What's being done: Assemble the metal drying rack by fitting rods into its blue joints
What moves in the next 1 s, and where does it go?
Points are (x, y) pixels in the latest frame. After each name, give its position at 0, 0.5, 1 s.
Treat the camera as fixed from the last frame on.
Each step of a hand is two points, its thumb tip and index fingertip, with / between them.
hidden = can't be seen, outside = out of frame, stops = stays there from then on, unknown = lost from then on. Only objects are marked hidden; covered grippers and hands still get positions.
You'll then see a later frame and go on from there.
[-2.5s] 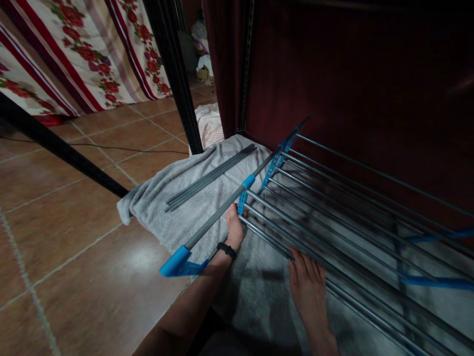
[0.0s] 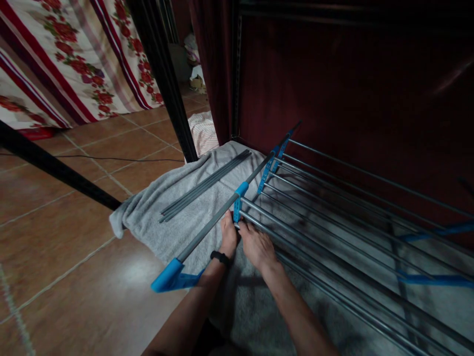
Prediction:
gray metal rod: (311, 279) (309, 274) (302, 266)

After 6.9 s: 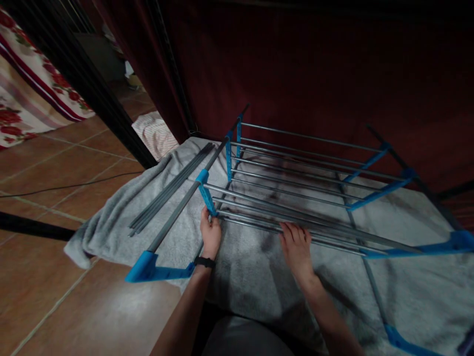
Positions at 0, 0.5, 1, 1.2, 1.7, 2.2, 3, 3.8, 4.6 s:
metal drying rack with blue joints: (289, 198) (289, 198) (289, 198) (288, 198) (288, 199) (284, 189) (288, 189) stops
gray metal rod: (287, 231) (288, 232) (288, 231) (288, 232) (289, 233) (280, 231) stops
left hand: (216, 217)/(213, 206) (216, 211)/(216, 209) (214, 210)/(216, 209) (214, 210)/(216, 208) (214, 210)/(216, 212) (217, 212)/(209, 204) (242, 218)/(245, 212) stops
right hand: (283, 236)/(280, 226) (277, 230)/(275, 225) (277, 229)/(274, 224) (277, 229)/(273, 224) (275, 230)/(272, 225) (284, 233)/(280, 223) (370, 252)/(368, 252) (371, 252)/(371, 248) (378, 249)/(368, 252)

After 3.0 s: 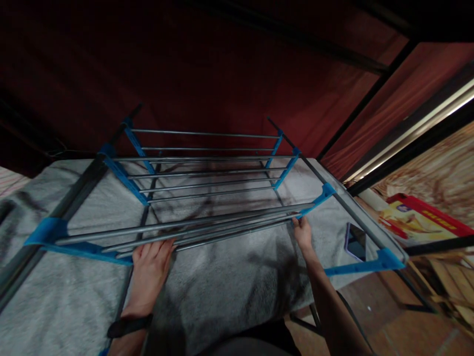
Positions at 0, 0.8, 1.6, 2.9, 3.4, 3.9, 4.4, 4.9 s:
gray metal rod: (226, 236) (224, 238) (224, 237) (224, 236) (227, 237) (234, 236) stops
left hand: (173, 249)/(176, 238) (168, 250)/(173, 240) (169, 249)/(175, 239) (170, 248)/(174, 237) (144, 281)/(149, 270) (129, 272)/(132, 264) stops
right hand: (294, 218)/(294, 217) (294, 218)/(294, 214) (297, 213)/(293, 218) (295, 214)/(292, 218) (277, 242)/(276, 234) (256, 239)/(253, 232) (256, 239)/(254, 234) (252, 239)/(256, 237)

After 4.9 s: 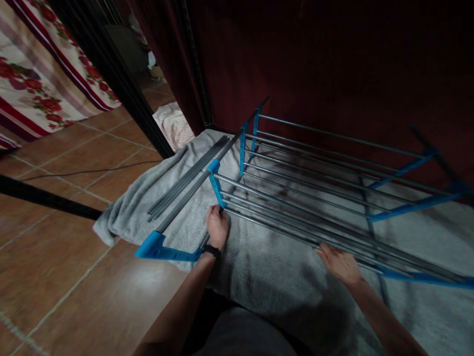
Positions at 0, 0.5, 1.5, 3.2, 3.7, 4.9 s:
metal drying rack with blue joints: (304, 198) (303, 197) (304, 199) (296, 191) stops
gray metal rod: (300, 238) (298, 237) hidden (287, 232) stops

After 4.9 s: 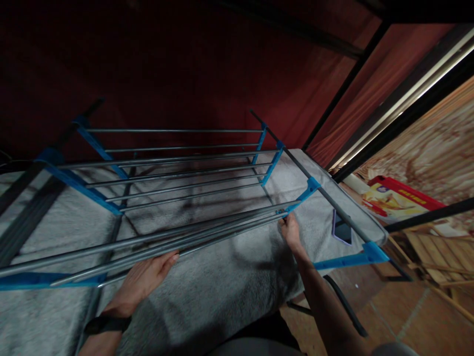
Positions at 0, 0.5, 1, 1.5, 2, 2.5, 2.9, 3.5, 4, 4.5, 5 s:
metal drying rack with blue joints: (204, 196) (204, 196) (203, 196) (203, 197) (204, 197) (204, 196) (205, 196) (192, 207) stops
gray metal rod: (211, 242) (210, 242) (209, 243) (207, 245) (206, 245) (207, 243) (209, 242) (220, 240) (223, 239) (213, 241) (208, 242)
right hand: (281, 221)/(281, 212) (280, 218)/(280, 211) (280, 217)/(281, 213) (280, 219)/(280, 214) (279, 221)/(280, 213) (280, 221)/(280, 211) (280, 222)/(283, 213) (254, 246)/(250, 238) (251, 244)/(252, 238) (239, 255)/(233, 241) (239, 240)/(232, 231)

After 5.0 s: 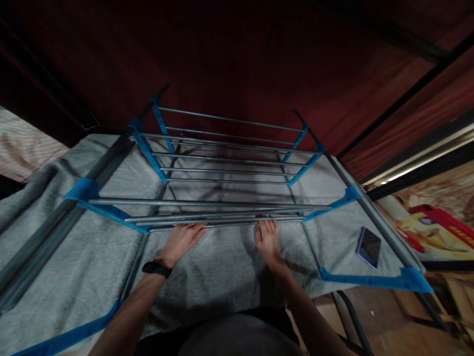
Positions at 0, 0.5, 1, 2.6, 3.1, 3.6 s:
gray metal rod: (228, 224) (238, 225) (239, 226) (233, 222) stops
left hand: (206, 230)/(206, 227) (205, 231)/(208, 228) (172, 245)/(177, 236) (150, 231)/(142, 240) unknown

